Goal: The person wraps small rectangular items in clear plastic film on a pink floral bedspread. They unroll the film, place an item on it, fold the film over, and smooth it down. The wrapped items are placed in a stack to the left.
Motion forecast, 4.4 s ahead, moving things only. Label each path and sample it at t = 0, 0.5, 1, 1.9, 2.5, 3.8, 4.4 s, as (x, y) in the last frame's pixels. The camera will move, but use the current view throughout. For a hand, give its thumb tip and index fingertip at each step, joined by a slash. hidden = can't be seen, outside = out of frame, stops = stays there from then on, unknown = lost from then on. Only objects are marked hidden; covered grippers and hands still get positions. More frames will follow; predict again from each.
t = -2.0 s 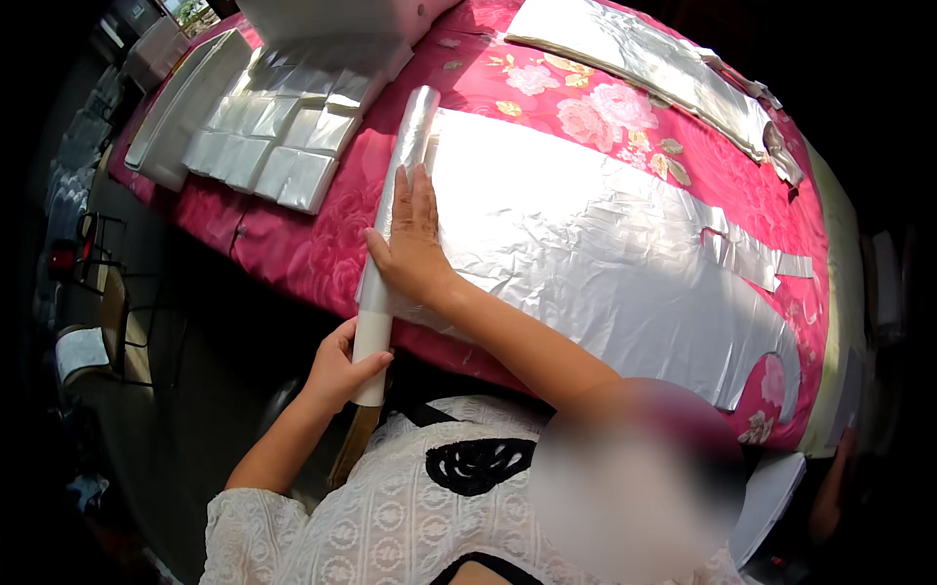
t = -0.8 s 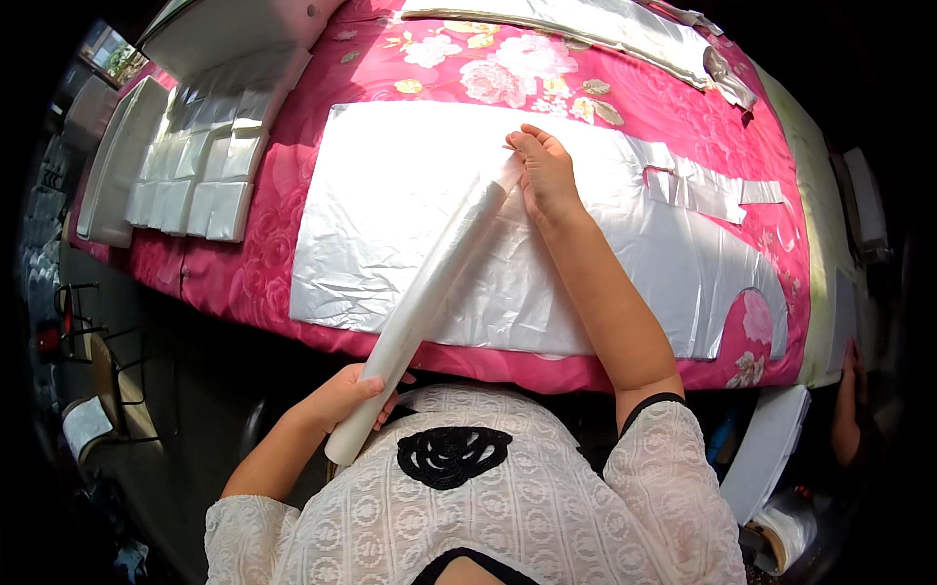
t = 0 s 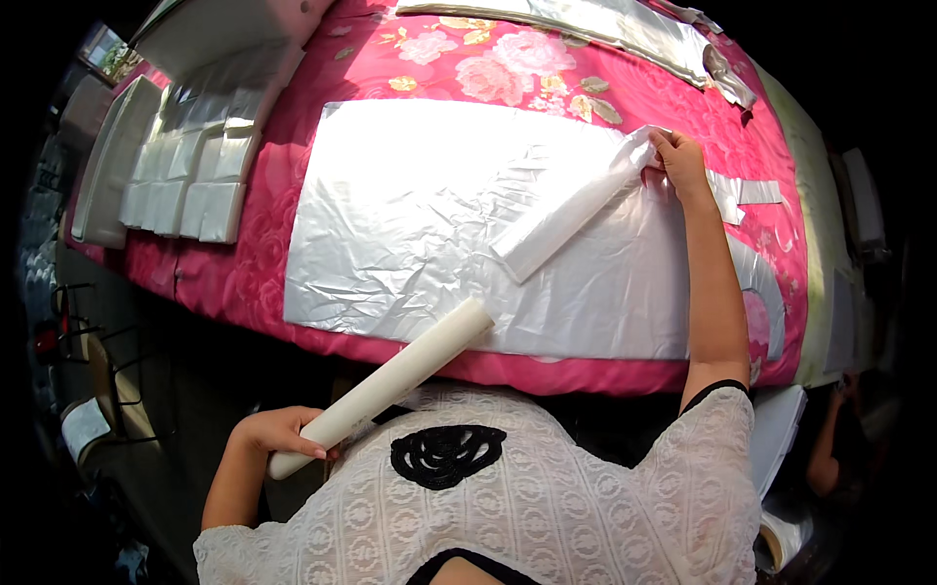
white plastic rolling tube: (384, 388) (489, 275) (494, 255) (506, 160) (509, 149) stops
clear plastic bag: (574, 209) (488, 238) (494, 223) (489, 255) (482, 283) (486, 221) (484, 285)
left hand: (326, 460)/(346, 442) (452, 317)/(465, 278) (484, 399)/(498, 326) (474, 378)/(504, 342) (442, 360)/(481, 322) (467, 301)/(480, 260) (466, 372)/(485, 328)
right hand: (648, 130)/(644, 136) (519, 139)/(518, 144) (504, 258)/(500, 218) (522, 176)/(503, 144) (502, 326)/(483, 300) (508, 255)/(498, 218) (513, 318)/(495, 308)

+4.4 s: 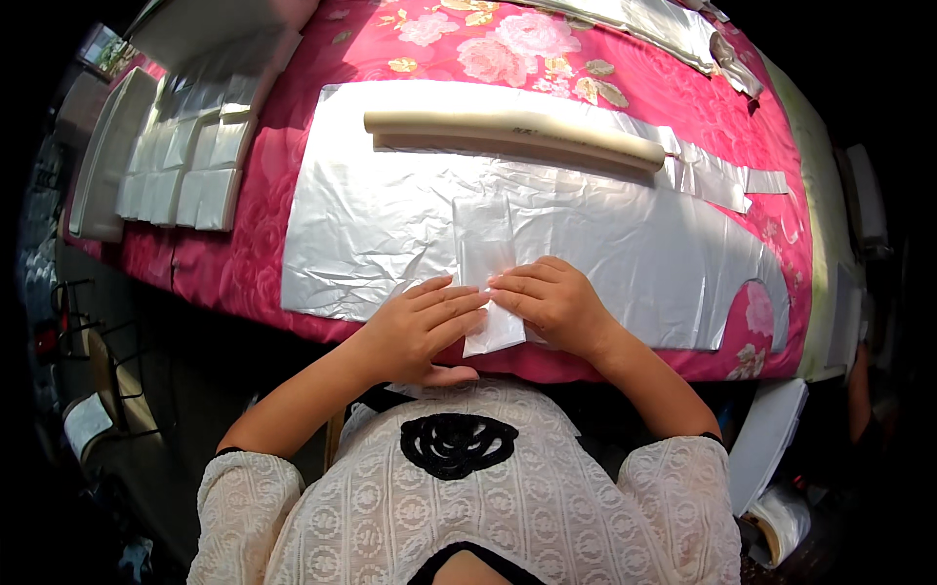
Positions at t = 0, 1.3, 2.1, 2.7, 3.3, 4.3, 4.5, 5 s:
clear plastic bag: (488, 271) (500, 256) (367, 355) (330, 61) (326, 43) (317, 42) stops
left hand: (469, 360)/(488, 315) (524, 302)/(489, 204) (367, 361)/(368, 357) (307, 66)/(304, 60) (341, 58)/(327, 44) (288, 235)/(272, 206) (286, 254)/(268, 226) (292, 269)/(253, 238)
right hand: (517, 305)/(499, 294) (512, 269)/(527, 260) (392, 350)/(384, 335) (456, 304)/(445, 284) (452, 309)/(446, 293) (796, 309)/(803, 317) (807, 307)/(807, 313) (801, 321)/(804, 329)

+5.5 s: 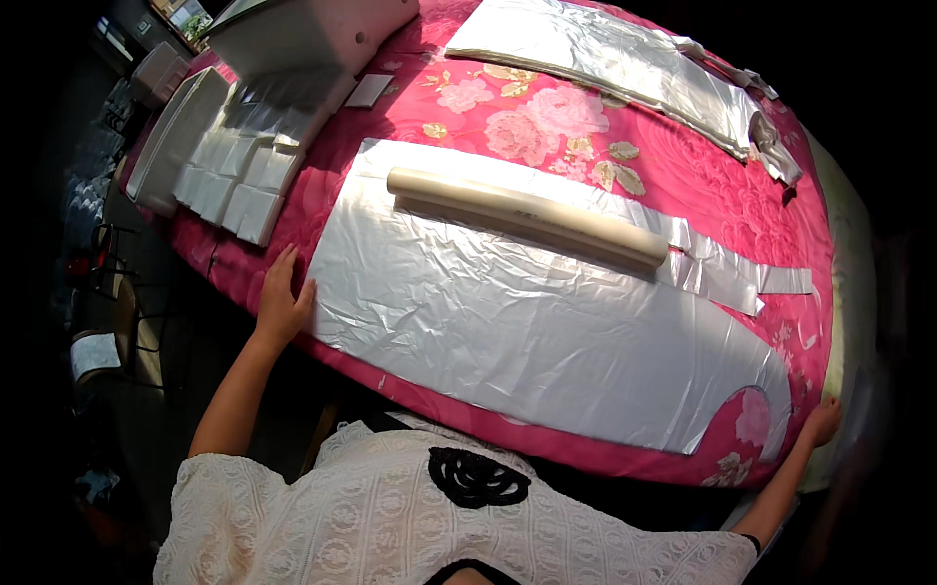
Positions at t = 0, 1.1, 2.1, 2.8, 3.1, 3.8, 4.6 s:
white plastic rolling tube: (530, 212) (683, 329) (596, 353) (614, 362) (609, 368) (605, 361) (601, 359)
clear plastic bag: (527, 292) (527, 292) (527, 292) (645, 366) (525, 316) (473, 263) (469, 271)
left hand: (309, 283)/(294, 248) (480, 313)/(499, 268) (589, 398)/(616, 335) (615, 409)/(634, 352) (505, 331)/(494, 338) (324, 209)/(335, 200) (573, 378)/(592, 322)
right hand: (832, 396)/(834, 400) (643, 412)/(695, 370) (733, 371)/(750, 348) (669, 389)/(685, 389) (548, 444)/(581, 423) (556, 468)/(573, 473) (608, 332)/(617, 362)

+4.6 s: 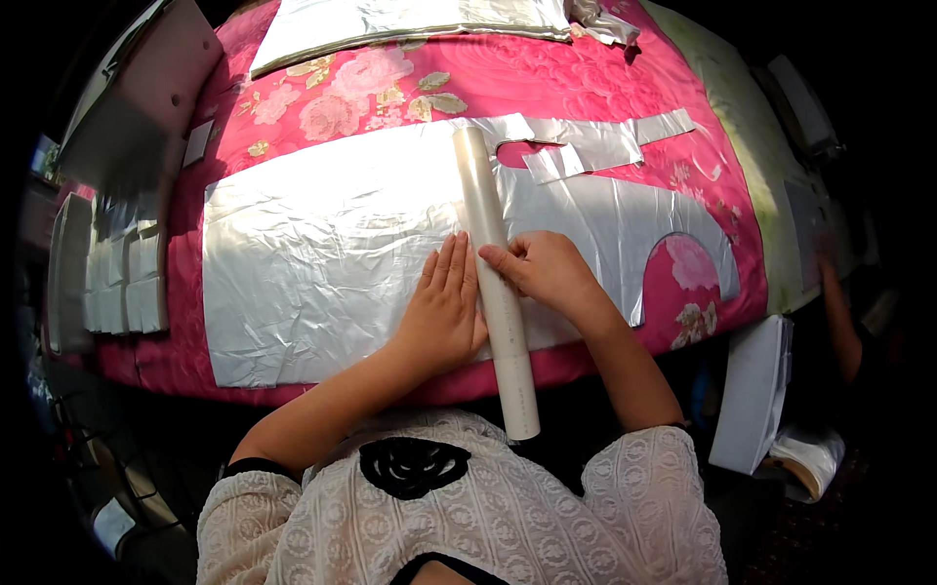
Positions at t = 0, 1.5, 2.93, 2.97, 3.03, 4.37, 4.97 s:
white plastic rolling tube: (496, 278) (501, 260) (240, 329) (237, 328) (233, 328) (306, 360) (304, 367)
clear plastic bag: (351, 263) (348, 239) (242, 237) (240, 236) (245, 273) (330, 293) (333, 300)
left hand: (478, 309)/(467, 247) (486, 297)/(475, 245) (286, 415)/(257, 390) (285, 418)/(260, 392) (279, 425)/(266, 394) (295, 431)/(318, 426) (288, 446)/(321, 428)
right hand: (482, 249)/(515, 273) (199, 360)/(185, 284) (220, 340)/(202, 287) (219, 336)/(209, 276) (212, 331)/(218, 265) (344, 161)/(360, 149) (333, 216)/(344, 222)

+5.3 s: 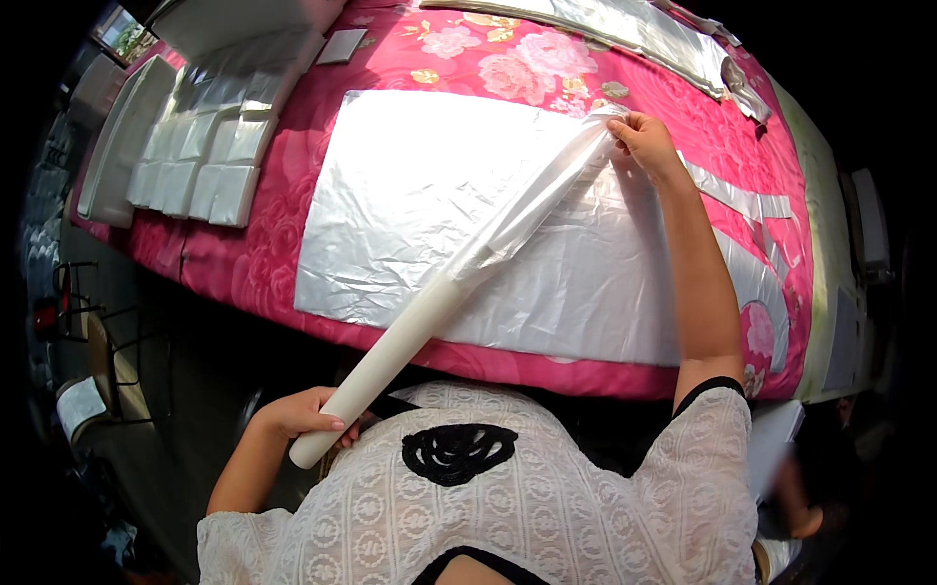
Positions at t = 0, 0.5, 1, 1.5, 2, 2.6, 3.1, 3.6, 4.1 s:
white plastic rolling tube: (384, 363) (491, 308) (495, 258) (522, 232) (529, 254) (531, 139) stops
clear plastic bag: (531, 202) (513, 217) (508, 216) (499, 199) (494, 224) (495, 250) (490, 259) (497, 197) (500, 199)
left hand: (343, 428)/(365, 416) (378, 349)/(392, 304) (475, 382)/(498, 307) (494, 399)/(508, 326) (477, 389)/(510, 325) (457, 371)/(487, 343) (452, 340)/(489, 294) (469, 242)/(463, 191) (493, 296)/(494, 235)
right hand: (608, 123)/(610, 132) (571, 127)/(572, 134) (547, 114)/(548, 113) (538, 251)/(527, 207) (553, 268)/(535, 227) (536, 234)/(506, 209) (515, 295)/(496, 268) (520, 237)/(520, 249) (512, 249)/(508, 204)

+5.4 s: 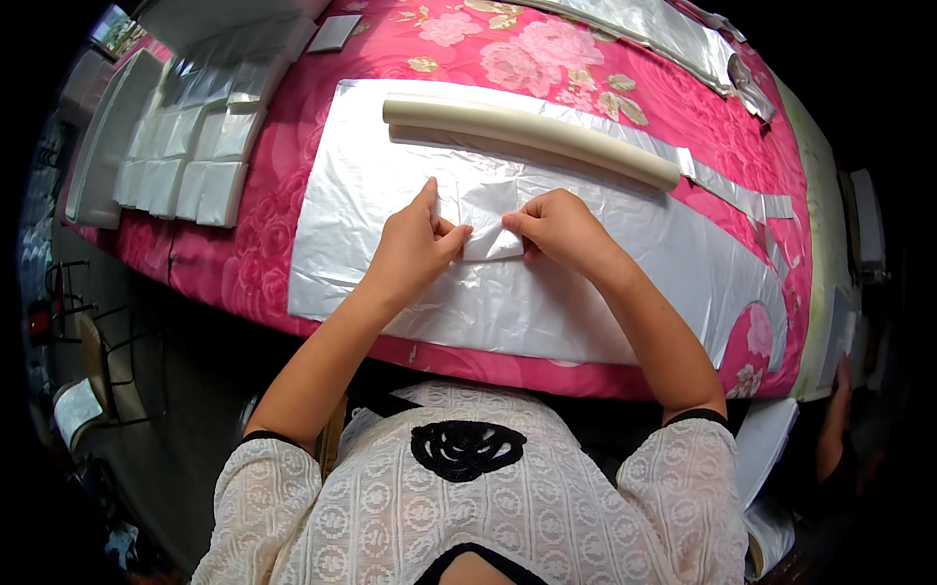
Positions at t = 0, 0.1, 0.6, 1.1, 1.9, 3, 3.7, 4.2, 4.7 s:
clear plastic bag: (490, 221) (490, 220) (503, 220) (491, 223) (360, 289) (341, 32) stops
clear plastic bag: (549, 278) (549, 278) (549, 278) (549, 278) (549, 278) (549, 278) (526, 203) (550, 200) (572, 212)
left hand: (465, 232)/(434, 182) (463, 232)/(437, 178) (524, 273)/(487, 188) (450, 313)/(449, 272) (338, 347)/(327, 318) (323, 199)/(309, 167) (349, 113)/(340, 120) (336, 114)/(326, 121) (308, 131)/(304, 135)
right hand: (504, 219)/(522, 245) (504, 217)/(523, 244) (501, 221)/(525, 243) (465, 228)/(464, 177) (374, 264)/(381, 256) (588, 120)/(594, 119) (684, 161)/(692, 161) (703, 195)/(708, 185) (771, 216)/(771, 212)

